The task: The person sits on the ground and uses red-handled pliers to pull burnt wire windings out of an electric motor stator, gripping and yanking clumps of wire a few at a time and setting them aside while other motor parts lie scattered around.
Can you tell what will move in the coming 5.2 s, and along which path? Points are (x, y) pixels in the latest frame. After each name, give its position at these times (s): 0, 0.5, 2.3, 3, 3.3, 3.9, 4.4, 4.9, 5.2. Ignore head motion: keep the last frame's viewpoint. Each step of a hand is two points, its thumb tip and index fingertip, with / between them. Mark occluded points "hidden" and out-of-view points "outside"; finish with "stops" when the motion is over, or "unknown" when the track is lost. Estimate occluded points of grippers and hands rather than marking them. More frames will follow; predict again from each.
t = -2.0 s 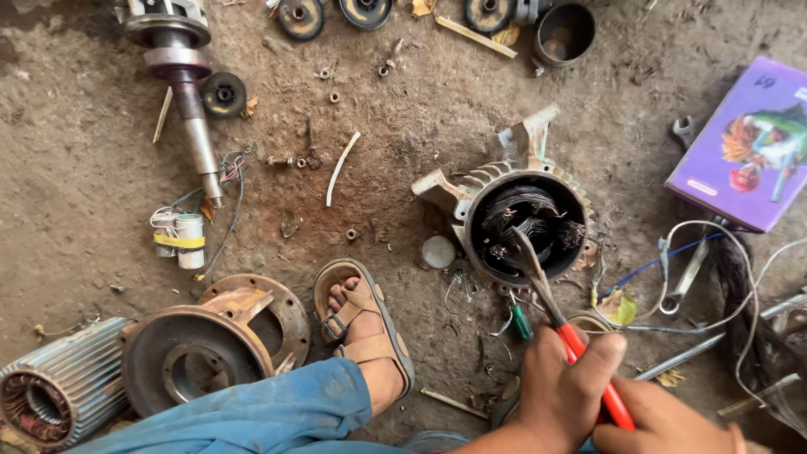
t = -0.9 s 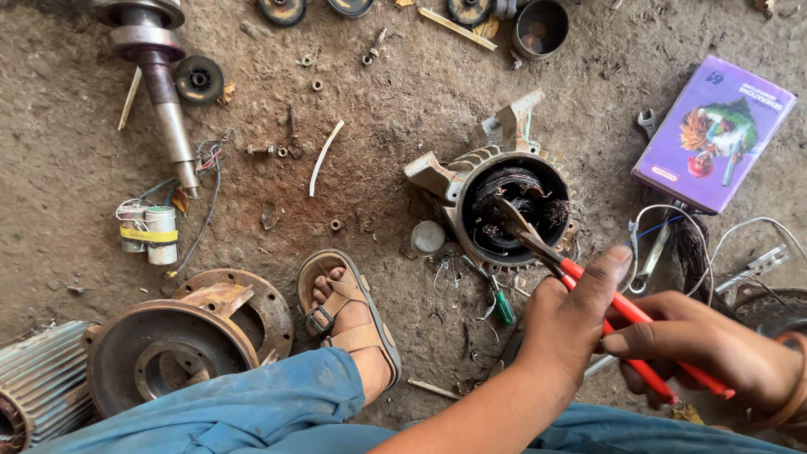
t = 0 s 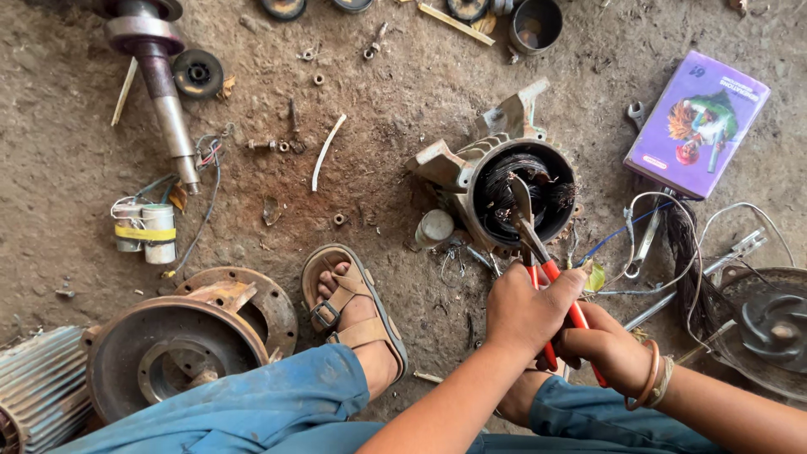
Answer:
red-handled pliers: (543, 267) (545, 268) hidden hidden hidden hidden (602, 250) stops
motor stator with burnt black windings: (517, 192) (517, 192) (509, 166) (516, 160) (520, 158) (516, 169) (523, 173) stops
left hand: (578, 276)/(547, 291) (576, 278)/(555, 295) (562, 204)/(504, 186) (533, 193)/(486, 149) (521, 190)/(480, 136) (503, 184)/(470, 116) (503, 177)/(473, 120) (503, 174)/(471, 122) (498, 171)/(470, 121)
right hand: (566, 345)/(549, 341) (563, 343)/(550, 328) (455, 197)/(459, 162) (422, 171)/(435, 116) (420, 174)/(433, 112) (575, 195)/(609, 111) (581, 198)/(604, 124) (574, 196)/(594, 125) (565, 187)/(586, 109)

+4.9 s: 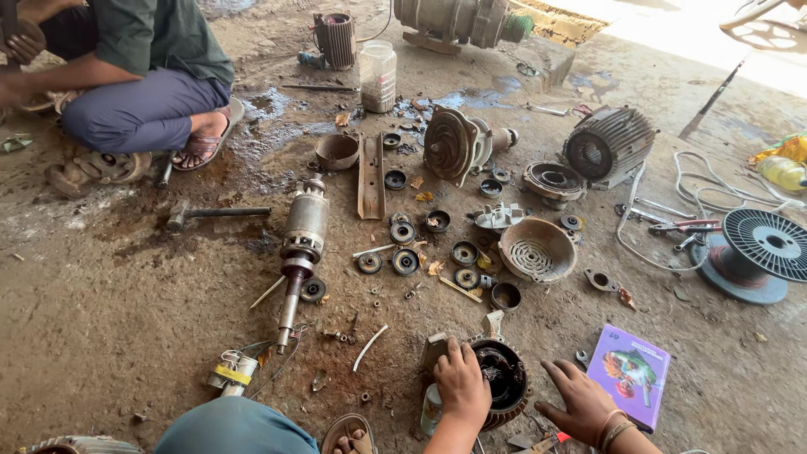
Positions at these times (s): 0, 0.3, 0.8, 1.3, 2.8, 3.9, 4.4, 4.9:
left hand: (482, 376)/(460, 337) (478, 372)/(459, 336) (478, 372)/(462, 340) (477, 377)/(465, 344) (464, 392)/(462, 353) (448, 347)/(448, 342) (449, 328)/(451, 326) (428, 318)/(431, 316)
right hand: (538, 405)/(542, 356) (527, 394)/(532, 342) (510, 388)/(508, 331) (503, 387)/(507, 331) (485, 376)/(505, 339) (594, 409)/(595, 400) outside outside

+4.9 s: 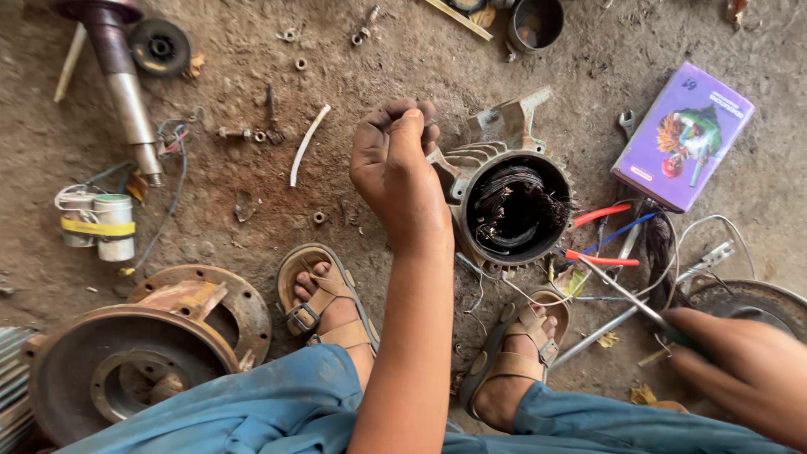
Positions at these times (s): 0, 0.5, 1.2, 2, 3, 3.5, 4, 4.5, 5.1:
green-handled screwdriver: (662, 323) (576, 269) (574, 278) (572, 281) (593, 306) (588, 310) (622, 324) (569, 192) (597, 264)
motor stator with burnt black windings: (513, 206) (517, 204) (522, 201) (520, 200) (506, 184) (509, 186) (509, 186) (506, 191) (508, 194)
left hand: (410, 112)/(413, 106) (460, 119)/(447, 105) (459, 137)/(452, 119) (451, 136)/(455, 127) (442, 117)/(443, 124) (441, 120)/(441, 116) (442, 121)/(442, 117) (447, 124)/(446, 118) (446, 121)/(446, 123)
right hand: (658, 352)/(655, 328) (605, 294)/(601, 268) (605, 306)/(602, 270) (586, 301)/(582, 268) (574, 274)/(575, 261) (553, 273)/(566, 261) (580, 250)/(588, 239) (537, 132)/(541, 125) (569, 256)/(584, 237)

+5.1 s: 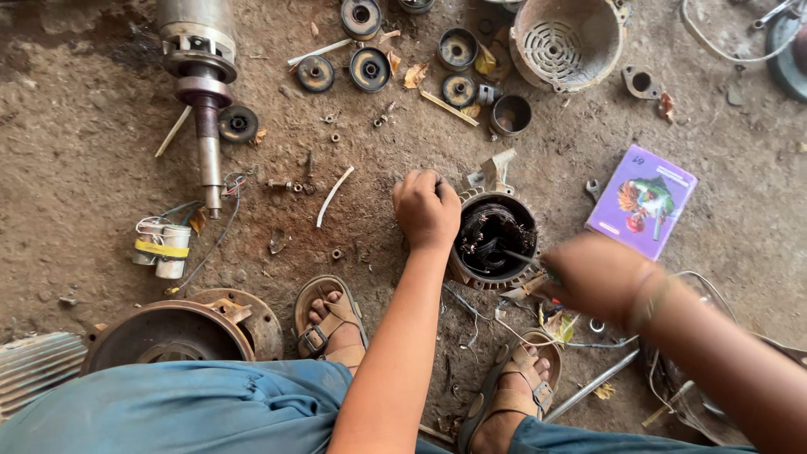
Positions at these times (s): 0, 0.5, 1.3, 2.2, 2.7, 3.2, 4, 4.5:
red-handled pliers: (542, 285) (542, 285) (542, 285) (542, 285) (551, 298) (631, 341) (545, 302) (532, 293)
green-handled screwdriver: (542, 265) (543, 301) (529, 296) (502, 317) stops
left hand: (439, 180)/(439, 182) (441, 179)/(441, 181) (446, 178)/(445, 179) (451, 191)/(448, 182) (454, 199)/(445, 182) (527, 315)/(499, 305) (565, 295)/(568, 304) (549, 292)/(554, 301)
right hand: (540, 285)/(553, 271) (538, 318)/(552, 316) (523, 313)/(530, 304) (552, 326)/(552, 307) (547, 301)/(556, 292) (629, 323)/(625, 306) (559, 265)/(577, 281) (544, 262)/(557, 268)

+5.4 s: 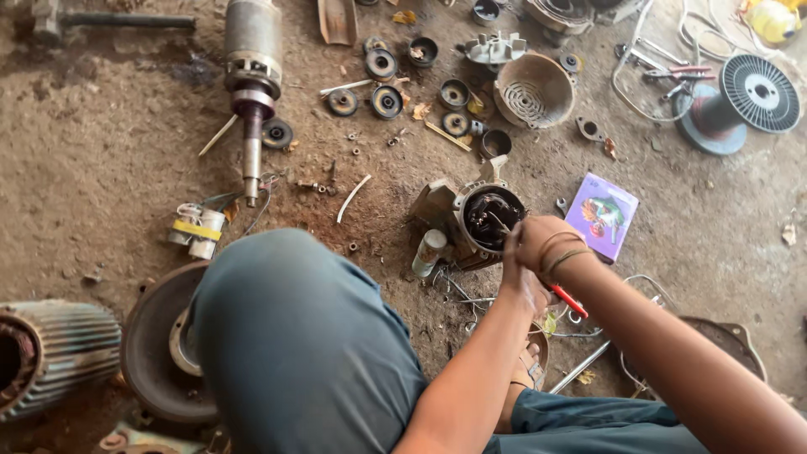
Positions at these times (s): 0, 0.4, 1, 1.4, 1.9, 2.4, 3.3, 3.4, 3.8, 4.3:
red-handled pliers: (536, 267) (546, 254) (541, 264) (537, 276) (522, 273) (527, 272) (521, 279) (520, 272) (520, 275) (523, 286)
left hand: (520, 224)/(556, 237) (543, 213)/(544, 237) (561, 258)/(550, 265) (554, 272)/(545, 282) (535, 269)/(522, 285) (556, 260)/(526, 276) (541, 283)/(528, 290) (540, 281)/(531, 288) (535, 283)/(530, 292) (550, 283)/(536, 302)
right hand: (519, 245)/(530, 243) (556, 268)/(564, 281) (576, 307)/(560, 310) (571, 324)/(562, 330) (526, 310)/(503, 314) (552, 316)/(541, 328) (541, 322)/(536, 325) (539, 314)/(535, 320) (535, 321)/(529, 325) (540, 327)/(528, 340)

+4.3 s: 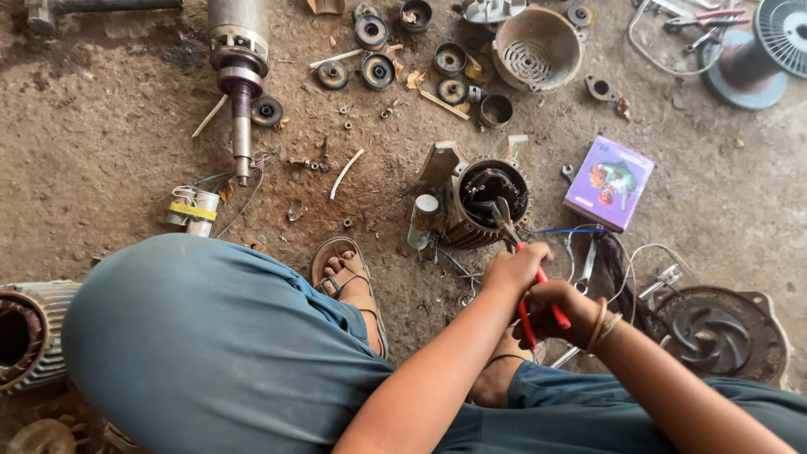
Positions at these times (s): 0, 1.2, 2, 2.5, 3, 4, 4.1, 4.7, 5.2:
red-handled pliers: (520, 256) (538, 244) (533, 243) (539, 255) (523, 246) (593, 266) (584, 260) (572, 277) hidden
motor stator with burnt black windings: (488, 197) (488, 197) (488, 197) (488, 197) (488, 197) (486, 199) (486, 201) (485, 198) (471, 195)
left hand: (546, 252)/(535, 273) (558, 222)/(541, 263) (556, 236)/(560, 259) (554, 247)/(549, 268) (491, 214)/(482, 228) (482, 218)/(451, 159) (481, 215)/(449, 161) (465, 204)/(447, 162) (442, 203)/(428, 190)
right hand: (537, 298)/(525, 311) (572, 276)/(558, 301) (554, 277)/(549, 287) (558, 314)/(556, 315) (540, 299)/(523, 290) (601, 297)/(624, 273) (586, 291)/(615, 253) (502, 214)/(512, 165) (469, 201)/(489, 138)

